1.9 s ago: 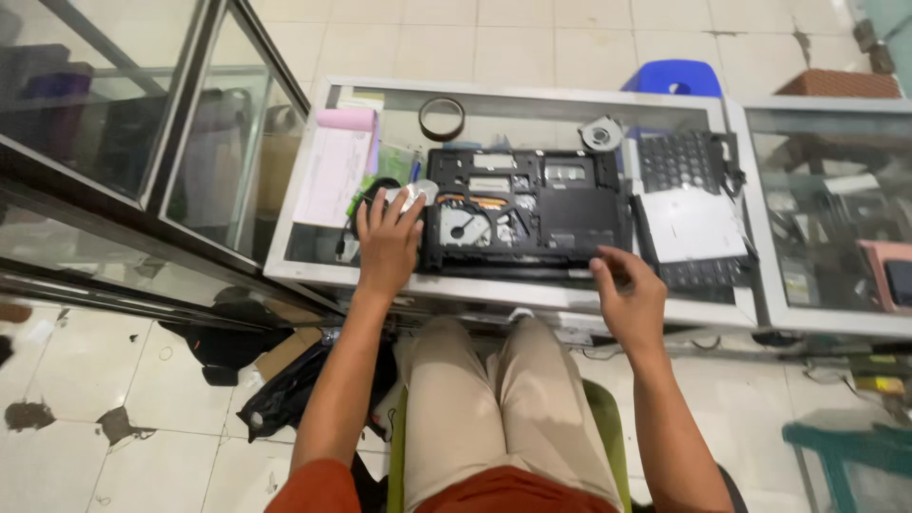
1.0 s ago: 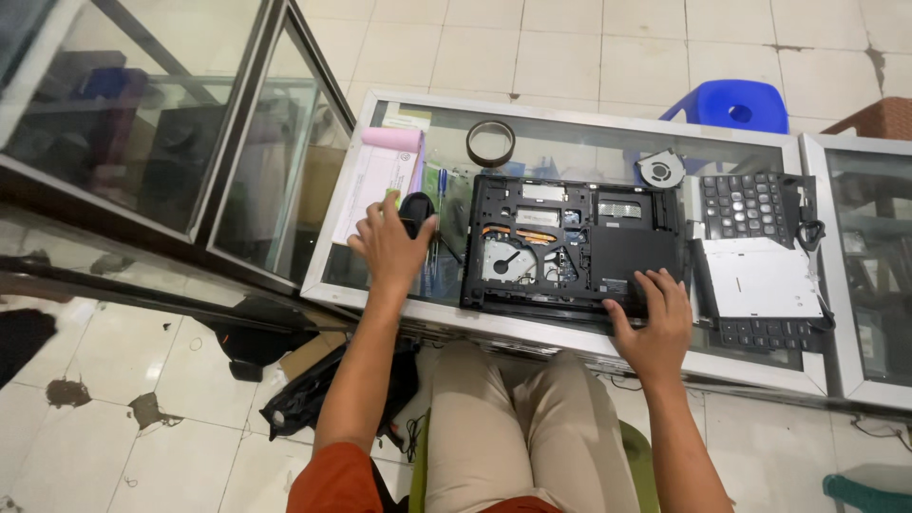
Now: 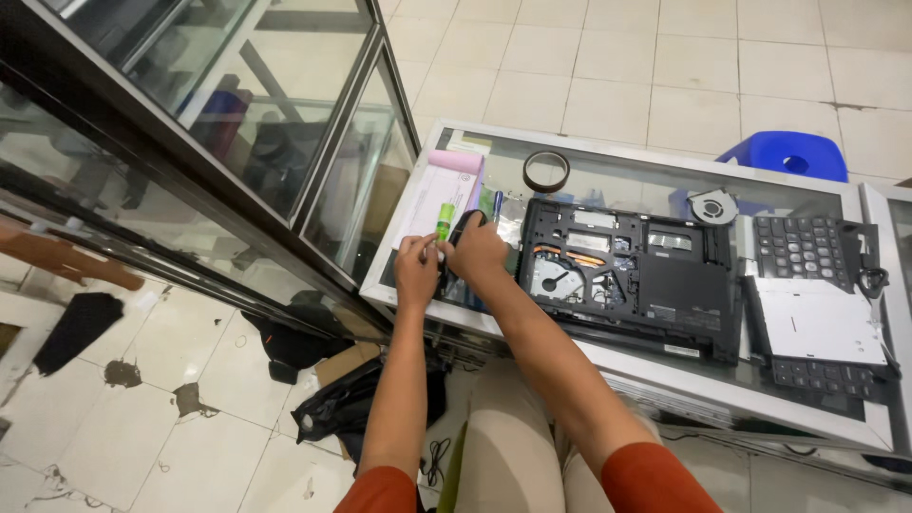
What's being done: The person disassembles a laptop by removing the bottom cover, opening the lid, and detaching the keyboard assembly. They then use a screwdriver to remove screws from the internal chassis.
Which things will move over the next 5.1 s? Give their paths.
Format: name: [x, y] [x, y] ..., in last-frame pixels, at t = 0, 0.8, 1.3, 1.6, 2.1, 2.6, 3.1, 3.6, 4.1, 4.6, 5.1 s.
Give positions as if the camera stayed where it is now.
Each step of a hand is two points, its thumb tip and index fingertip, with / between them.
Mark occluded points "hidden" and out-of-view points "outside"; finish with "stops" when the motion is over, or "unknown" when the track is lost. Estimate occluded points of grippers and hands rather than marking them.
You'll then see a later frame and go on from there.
black power adapter with cable: [465, 232] [507, 215] outside outside outside stops
small green bottle: [445, 221] [445, 224] [445, 226] [445, 224] [455, 230] [473, 237] [476, 244] stops
small black plastic piece: [425, 254] [421, 252] [418, 258] [418, 257] [431, 264] [447, 268] [463, 274] [463, 274] [463, 274] hidden hidden
left hand: [433, 254]/[440, 239] [440, 251]/[439, 236] [443, 248]/[439, 236] [448, 246]/[441, 233] [461, 252]/[458, 242] [481, 258]/[464, 240] [559, 328]/[521, 268] [554, 314]/[525, 268] [557, 316]/[538, 276] [575, 326]/[560, 285] [566, 319]/[561, 300]
right hand: [438, 251]/[475, 233] [486, 236]/[506, 208] outside outside outside [692, 311]/[710, 288] [656, 344]/[659, 256] [658, 339]/[648, 259] [743, 341]/[757, 325] [715, 367]/[740, 354] [712, 365]/[739, 353]

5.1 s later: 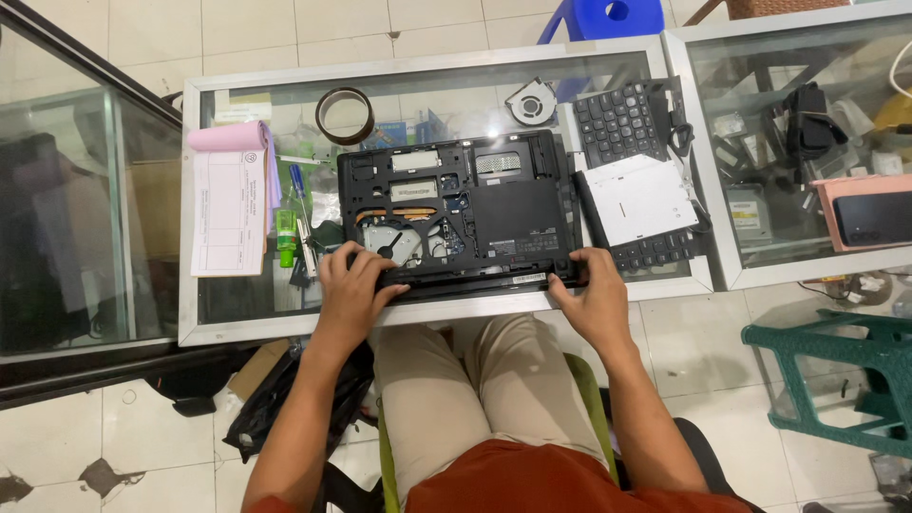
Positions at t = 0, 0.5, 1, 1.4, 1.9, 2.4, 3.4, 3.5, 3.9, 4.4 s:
left hand: [407, 295]/[395, 277] [410, 297]/[395, 274] [485, 302]/[469, 247] [502, 303]/[499, 198] [485, 308]/[519, 200] [472, 306]/[530, 205] [492, 296]/[522, 199] [491, 297]/[524, 201] [489, 297]/[521, 199] [447, 300]/[441, 273]
right hand: [554, 289]/[573, 267] [553, 295]/[575, 274] [545, 319]/[562, 296] [551, 318]/[564, 294] [522, 319]/[515, 284] [532, 328]/[509, 285] [527, 328]/[511, 276] [525, 326]/[534, 257] [546, 326]/[562, 294] [555, 321]/[562, 296]

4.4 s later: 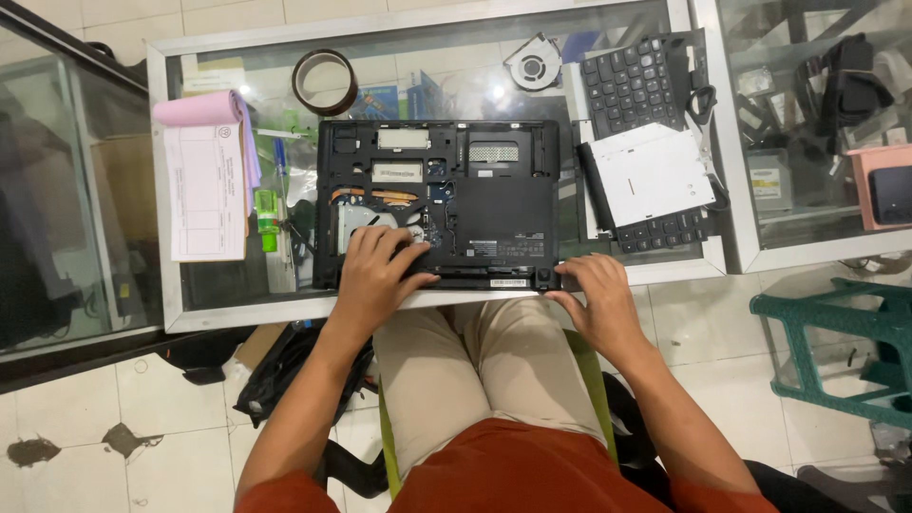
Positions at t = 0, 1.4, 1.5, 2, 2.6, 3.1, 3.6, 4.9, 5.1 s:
red and black laptop: [437, 205] [441, 201] [442, 200] [443, 197] [441, 199] [445, 196] [440, 195] [418, 220] [414, 247]
left hand: [436, 282]/[429, 254] [446, 272]/[430, 237] [446, 273]/[430, 239] [449, 270]/[434, 238] [437, 278]/[426, 253] [495, 299]/[514, 163] [485, 287]/[527, 171] [506, 266]/[553, 270] [488, 283]/[557, 290]
right hand: [551, 303]/[559, 277] [507, 277]/[597, 255] [508, 274]/[589, 251] [522, 271]/[584, 253] [528, 293]/[560, 264] [539, 285]/[564, 260] [537, 269]/[571, 237] [545, 195]/[544, 151] [562, 244]/[542, 216]

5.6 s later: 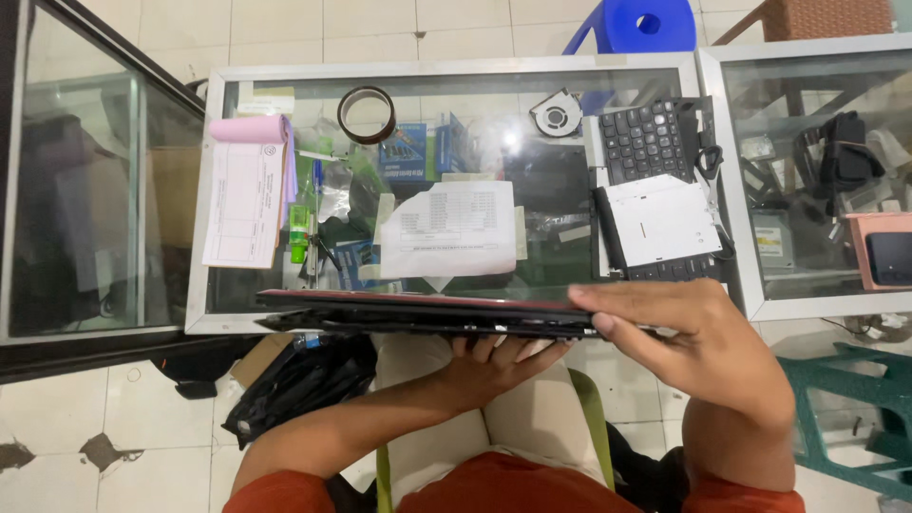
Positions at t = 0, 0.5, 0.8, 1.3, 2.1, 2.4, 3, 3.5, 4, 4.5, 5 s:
red and black laptop: [435, 312] [436, 350] [430, 353] [435, 355] [450, 332] [465, 309] [476, 280] [469, 330] [441, 398] [431, 409] [448, 361]
left hand: [565, 354]/[573, 346] [552, 373]/[572, 360] [612, 352]/[586, 332] [599, 360]/[579, 332] [546, 411]/[542, 391] [516, 322]/[516, 289] [508, 266]/[514, 241] [506, 362]/[516, 359] [488, 478]/[497, 475] [321, 443]/[267, 398] [330, 407]/[287, 365]
right hand: [604, 332]/[577, 303] [608, 372]/[584, 340] [606, 380]/[581, 347] [605, 376]/[582, 345] [606, 355]/[580, 327] [609, 307]/[573, 298] [598, 235]/[583, 235] [611, 330]/[591, 300] [606, 424]/[586, 387] [598, 454]/[578, 406] [590, 418]/[572, 383]

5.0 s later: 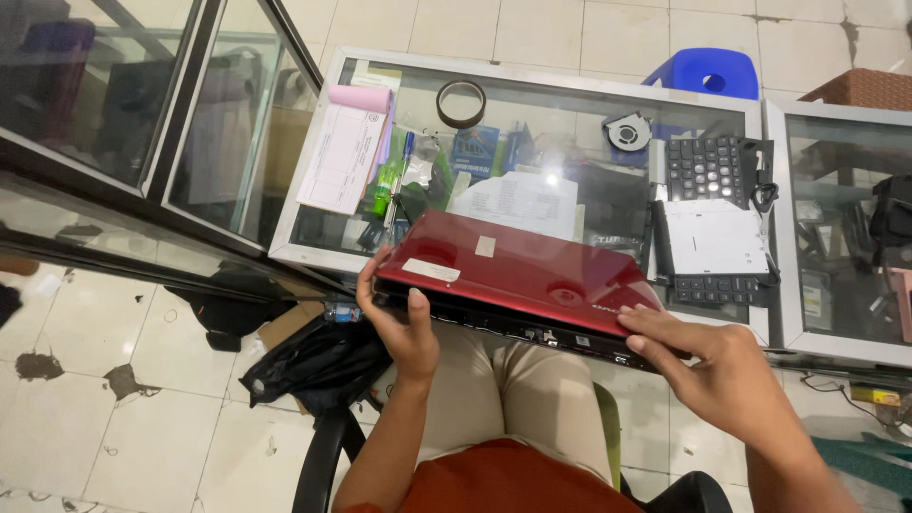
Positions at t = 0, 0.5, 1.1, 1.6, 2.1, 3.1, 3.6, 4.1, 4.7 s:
red and black laptop: [520, 285] [526, 279] [531, 213] [559, 206] [547, 203] [535, 220] [542, 214] [541, 224] [539, 222]
left hand: [415, 303]/[377, 270] [418, 326]/[380, 296] [411, 328]/[384, 302] [434, 316]/[416, 291] [441, 313]/[442, 295] [432, 303]/[435, 293] [422, 243]/[426, 232] [453, 211]/[457, 191] [461, 204]/[455, 207]
right hand: [637, 355]/[626, 323] [670, 250]/[651, 240] [662, 81]/[656, 101] [711, 88]/[697, 92] [720, 97]/[710, 103] [681, 152]/[696, 151] [491, 299]/[488, 244] [475, 342]/[475, 298] [471, 347]/[470, 336]

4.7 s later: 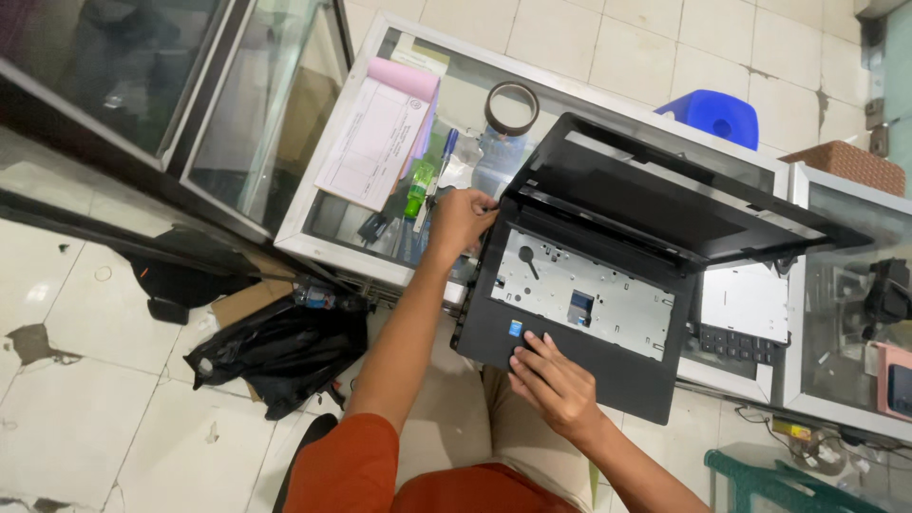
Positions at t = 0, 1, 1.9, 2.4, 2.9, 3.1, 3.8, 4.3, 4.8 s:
red and black laptop: [598, 256] [600, 277] [616, 259] [638, 260] [632, 272] [623, 282] [572, 298] [580, 298] [569, 298]
left hand: [507, 217]/[496, 218] [503, 215]/[503, 224] [529, 217]/[518, 183] [550, 244]/[547, 199] [553, 248]/[547, 203] [545, 248]/[537, 203] [478, 212]/[466, 209] [474, 217]/[467, 217] [470, 223]/[465, 216]
right hand: [509, 380]/[514, 369] [687, 212]/[689, 218] [816, 174]/[827, 158] [847, 173]/[842, 181] [852, 229]/[850, 226] [837, 254]/[847, 236] [655, 289]/[663, 289] [600, 345]/[590, 334] [622, 281]/[621, 267]

